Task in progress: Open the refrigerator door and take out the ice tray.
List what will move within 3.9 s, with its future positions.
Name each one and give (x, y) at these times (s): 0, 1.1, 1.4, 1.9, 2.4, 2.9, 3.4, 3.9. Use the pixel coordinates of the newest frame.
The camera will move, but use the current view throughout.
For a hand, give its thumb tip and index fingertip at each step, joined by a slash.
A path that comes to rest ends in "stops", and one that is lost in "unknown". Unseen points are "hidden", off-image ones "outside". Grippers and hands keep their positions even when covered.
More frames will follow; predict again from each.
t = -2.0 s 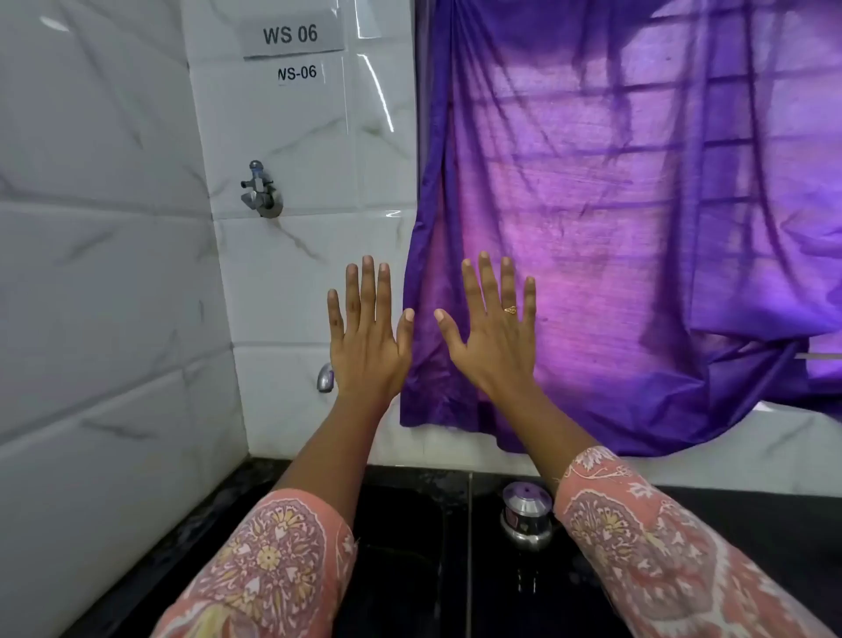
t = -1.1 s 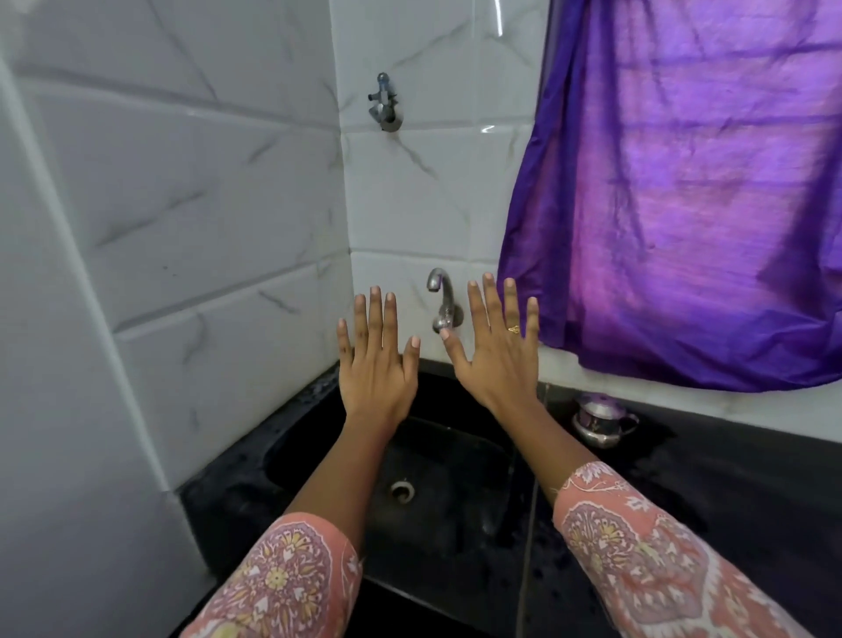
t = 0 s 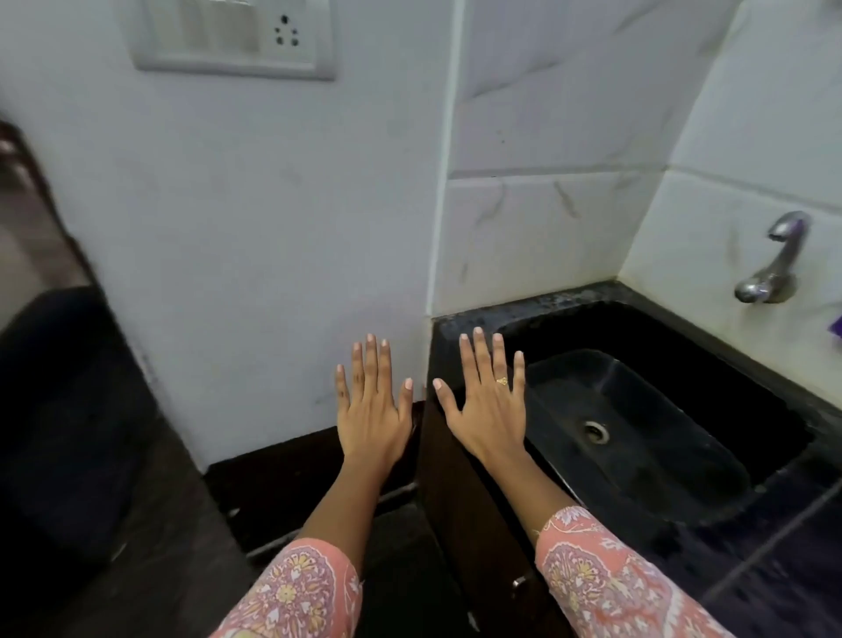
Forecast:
left hand: (407, 379)/(377, 339) outside outside unknown
right hand: (441, 378)/(471, 337) outside/(161, 589) outside unknown

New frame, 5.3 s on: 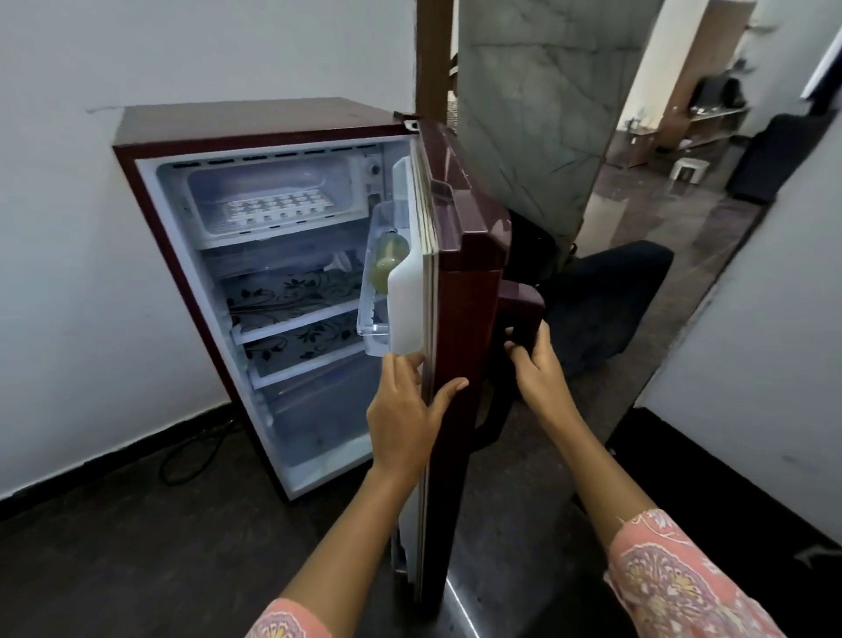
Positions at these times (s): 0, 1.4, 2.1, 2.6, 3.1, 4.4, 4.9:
maroon refrigerator door: (441, 342) (502, 328) (537, 338) stops
white plastic ice tray: (278, 207) (278, 207) (278, 207) (278, 207) (278, 207) (286, 214) (304, 260)
left hand: (465, 374)/(427, 359) (565, 360)/(554, 309) (392, 348)/(362, 318) (326, 307)/(303, 290) (284, 242)/(257, 225) (255, 228)/(226, 219) (265, 276)/(235, 266)
right hand: (513, 340)/(520, 309) (596, 344)/(670, 306) (413, 353)/(425, 317) (340, 304)/(351, 278) (311, 238)/(320, 220) (330, 220)/(343, 207) (356, 277)/(367, 253)

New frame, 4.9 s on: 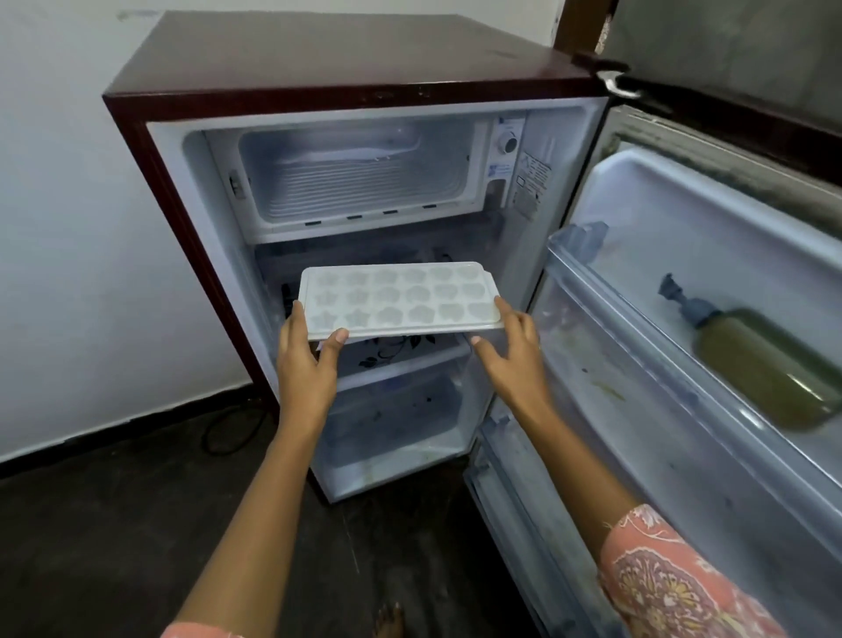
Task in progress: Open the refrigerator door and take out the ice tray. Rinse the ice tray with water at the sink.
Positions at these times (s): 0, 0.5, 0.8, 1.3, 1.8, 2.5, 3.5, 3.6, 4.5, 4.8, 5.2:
white plastic ice tray: (400, 299) (489, 447) (597, 586) outside outside hidden hidden hidden hidden hidden hidden
left hand: (341, 325)/(298, 297) (419, 486)/(370, 428) (511, 623)/(450, 522) outside outside unknown
right hand: (476, 336)/(494, 295) (575, 512)/(618, 451) outside/(747, 607) outside outside unknown

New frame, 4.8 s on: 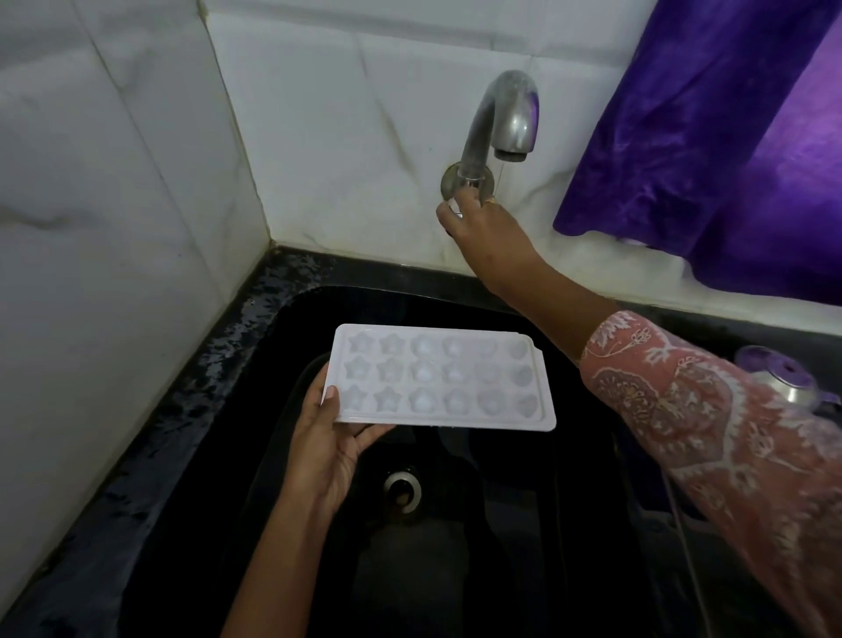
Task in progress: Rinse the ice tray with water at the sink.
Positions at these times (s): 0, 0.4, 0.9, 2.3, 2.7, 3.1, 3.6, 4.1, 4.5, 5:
white plastic ice tray: (438, 378) (439, 375) (440, 372) (434, 357) (439, 365) (451, 368) (465, 355) (429, 364) (387, 365) (389, 372)
left hand: (338, 380)/(346, 355) (340, 379)/(351, 357) (342, 377)/(353, 357) (341, 374)/(355, 355) (343, 379)/(361, 367) (373, 358)/(388, 359) (379, 354)/(397, 357) (345, 366)/(362, 367) (285, 358)/(316, 363) (289, 378)/(313, 377)
right hand: (479, 242)/(451, 198) (486, 241)/(452, 200) (485, 252)/(457, 218) (450, 402)/(447, 350) (423, 404)/(413, 370) (451, 336)/(435, 331) (372, 358)/(383, 308) (464, 325)/(491, 288) (473, 325)/(467, 319) (490, 331)/(476, 337)

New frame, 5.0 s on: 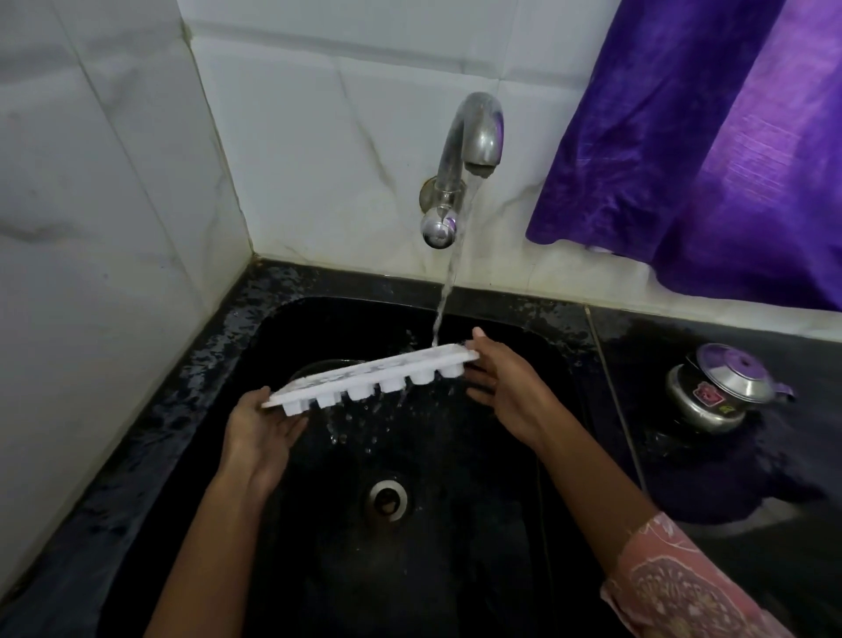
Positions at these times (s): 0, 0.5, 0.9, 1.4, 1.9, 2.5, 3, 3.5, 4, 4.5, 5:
white plastic ice tray: (372, 378) (393, 379) (437, 382) (498, 364) (450, 342) (348, 346) (346, 369) (355, 376) (387, 380) (400, 388) (408, 387)
left hand: (273, 387)/(297, 385) (303, 383)/(317, 356) (350, 383)/(357, 359) (411, 362)/(416, 338) (358, 342)/(370, 320) (252, 354)/(266, 328) (245, 370)/(262, 348) (250, 376)/(268, 357) (287, 375)/(301, 356) (306, 366)/(327, 350) (306, 379)/(320, 355)
right hand: (468, 335)/(456, 342) (493, 404)/(486, 369) (535, 411)/(528, 373) (594, 399)/(590, 359) (538, 369)/(534, 331) (448, 360)/(450, 325) (436, 241)/(425, 213) (440, 224)/(448, 201) (482, 369)/(484, 360) (495, 396)/(501, 368) (498, 377)/(513, 343)

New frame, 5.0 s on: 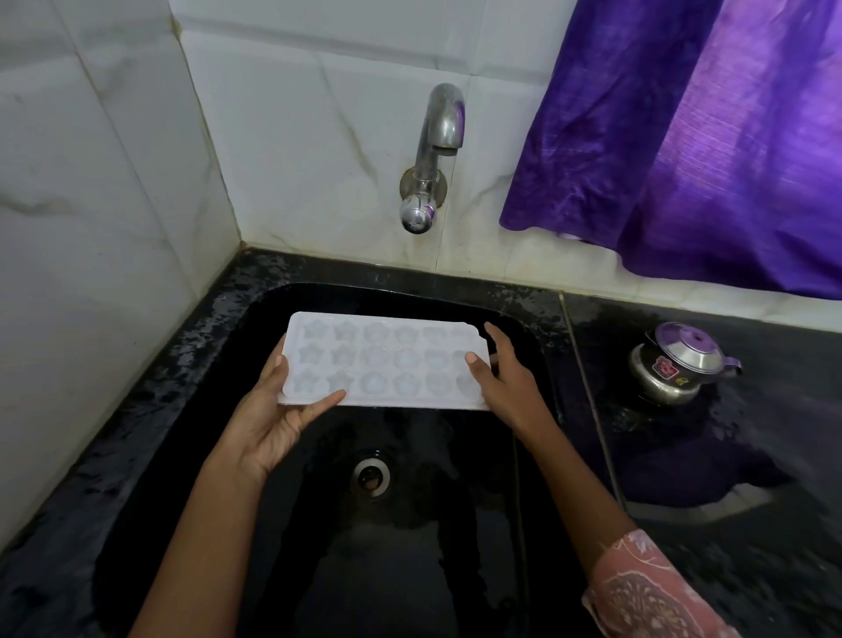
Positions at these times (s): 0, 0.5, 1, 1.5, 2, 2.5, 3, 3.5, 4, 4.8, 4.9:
right hand: (470, 351)/(486, 321) (454, 345)/(459, 322) (442, 342)/(449, 326) (441, 337)/(449, 328) (445, 340)/(450, 335) (430, 327)/(434, 314) (424, 332)/(430, 331) (420, 332)/(425, 331) (419, 325)/(406, 320) (417, 327)/(397, 328) (420, 330)/(403, 330)

